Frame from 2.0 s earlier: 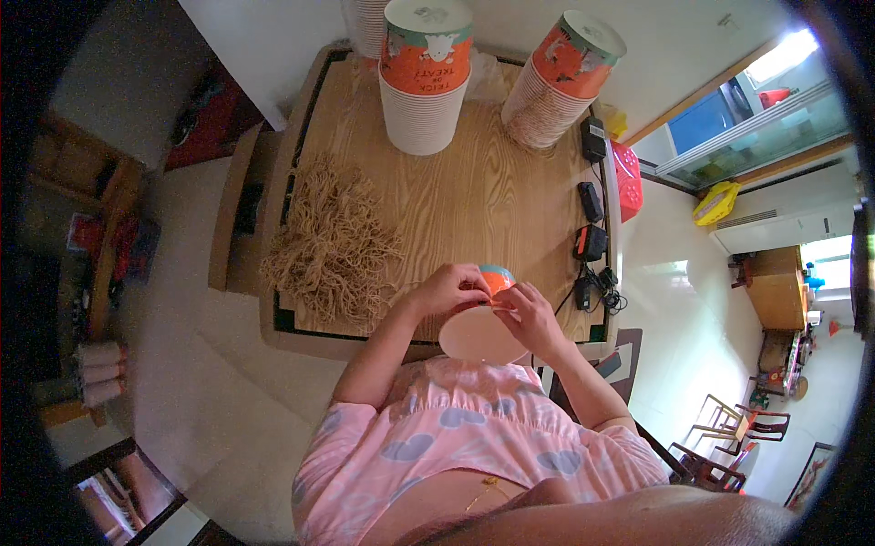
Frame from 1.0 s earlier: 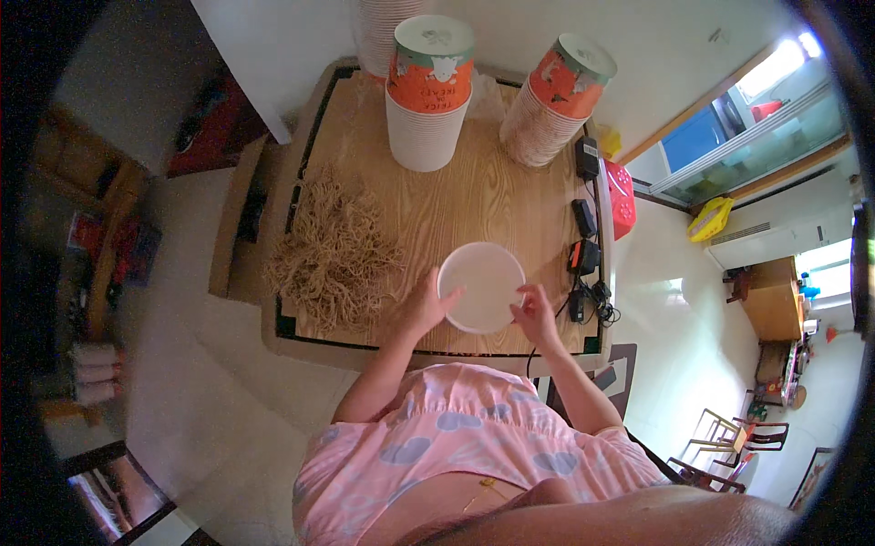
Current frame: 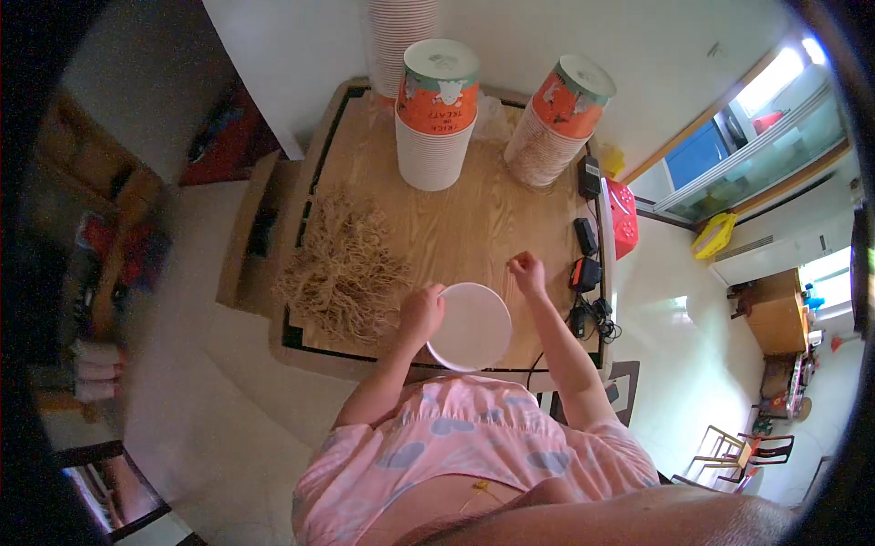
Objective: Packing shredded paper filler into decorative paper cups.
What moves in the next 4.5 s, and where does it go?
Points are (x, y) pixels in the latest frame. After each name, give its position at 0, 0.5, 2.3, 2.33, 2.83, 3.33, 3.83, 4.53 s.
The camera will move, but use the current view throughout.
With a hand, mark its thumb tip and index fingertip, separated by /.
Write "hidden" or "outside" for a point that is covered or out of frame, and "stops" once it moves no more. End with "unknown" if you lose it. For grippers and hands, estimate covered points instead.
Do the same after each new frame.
orange and white paper cup: (468, 326) (460, 309) (460, 309) (460, 309) (460, 309) (462, 318) (449, 336) (449, 342)
piece of brown twine: (510, 265) (522, 302) (486, 338) (486, 338) (475, 313) (474, 303) (474, 304) (476, 314)
left hand: (436, 300)/(436, 294) (509, 316)/(509, 312) (483, 344)/(481, 344) (483, 344)/(481, 344) (476, 320)/(474, 312) (472, 309)/(470, 309) (465, 307)/(471, 306) (465, 313)/(469, 315)
right hand: (504, 263)/(505, 263) (540, 296)/(557, 275) (496, 347)/(490, 333) (495, 348)/(490, 333) (485, 315)/(486, 312) (479, 277)/(473, 264) (481, 305)/(477, 296) (482, 317)/(481, 308)

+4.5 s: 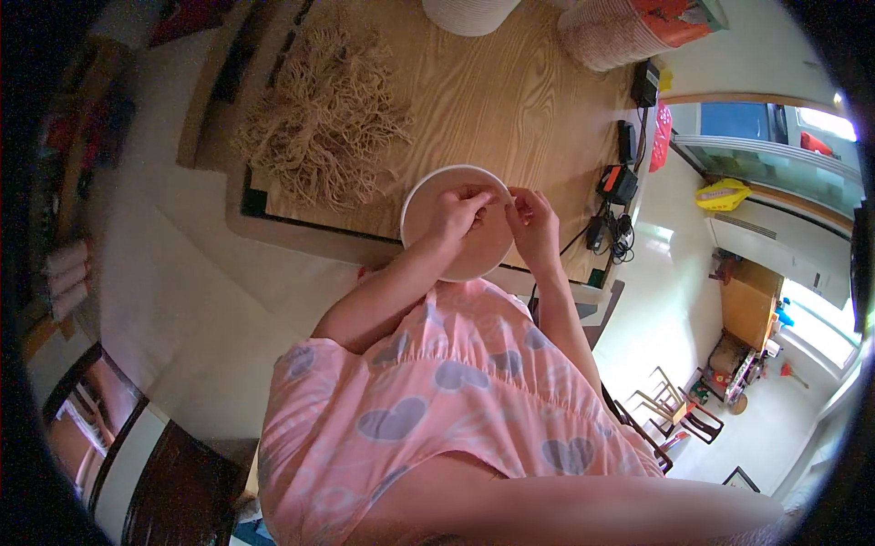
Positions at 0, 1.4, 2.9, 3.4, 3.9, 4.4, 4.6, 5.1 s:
orange and white paper cup: (457, 222) (459, 220) (480, 231) (490, 237) stops
piece of brown twine: (502, 198) (520, 193) (509, 177) (507, 178) (508, 173) (504, 176) (504, 173) (506, 166)
left hand: (488, 192)/(491, 196) (486, 195)/(481, 193) (497, 178)/(493, 177) (499, 190)/(496, 176) (504, 171)/(499, 168) (501, 171)/(501, 170) (497, 169)/(498, 168) (500, 154)/(501, 155)
right hand: (510, 205)/(511, 193) (536, 191)/(535, 191) (525, 170)/(526, 169) (516, 184)/(518, 183) (519, 182)/(526, 176) (506, 188)/(511, 185) (509, 184)/(512, 181) (514, 185)/(518, 182)

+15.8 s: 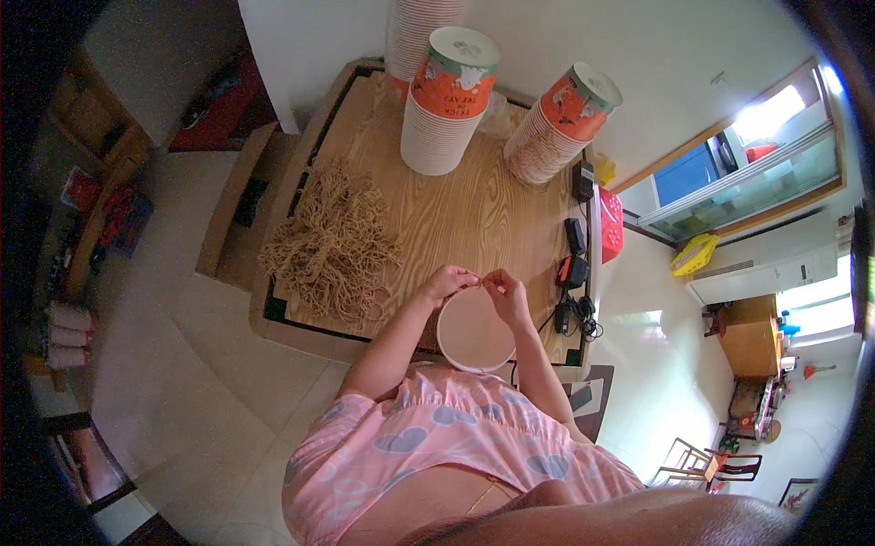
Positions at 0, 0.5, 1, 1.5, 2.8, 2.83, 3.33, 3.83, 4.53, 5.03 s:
left hand: (477, 280)/(479, 283) (475, 279)/(478, 284) (475, 281)/(476, 285) (479, 285)/(477, 280) (461, 297)/(453, 291) (458, 300)/(449, 293) (470, 300)/(468, 282) (469, 277)/(474, 264) (474, 272)/(471, 269) (473, 273)/(471, 274)

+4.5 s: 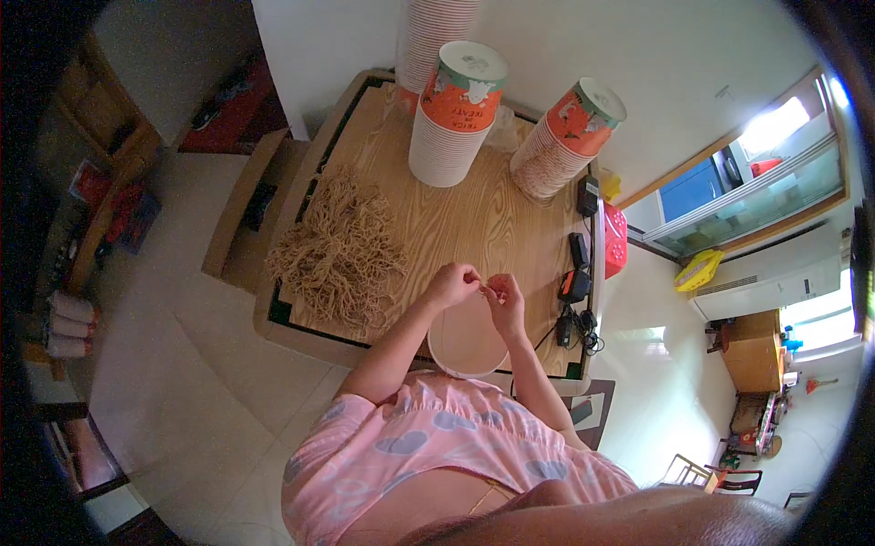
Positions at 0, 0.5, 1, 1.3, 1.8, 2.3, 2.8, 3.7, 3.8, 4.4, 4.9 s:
left hand: (477, 283)/(475, 281) (476, 285)/(474, 286) (472, 292)/(472, 288) (471, 292)/(468, 290) (475, 284)/(474, 286) (474, 275)/(472, 277) (478, 279)/(476, 278) (481, 277)/(478, 276) (481, 278)/(477, 276) (478, 287)/(479, 279) (474, 299)/(469, 302)
right hand: (485, 287)/(492, 284) (481, 291)/(488, 285) (482, 295)/(483, 294) (485, 298)/(487, 295) (483, 291)/(485, 288) (481, 288)/(484, 287) (486, 283)/(483, 288) (487, 283)/(485, 285) (490, 282)/(489, 286) (490, 298)/(489, 300) (479, 303)/(480, 307)

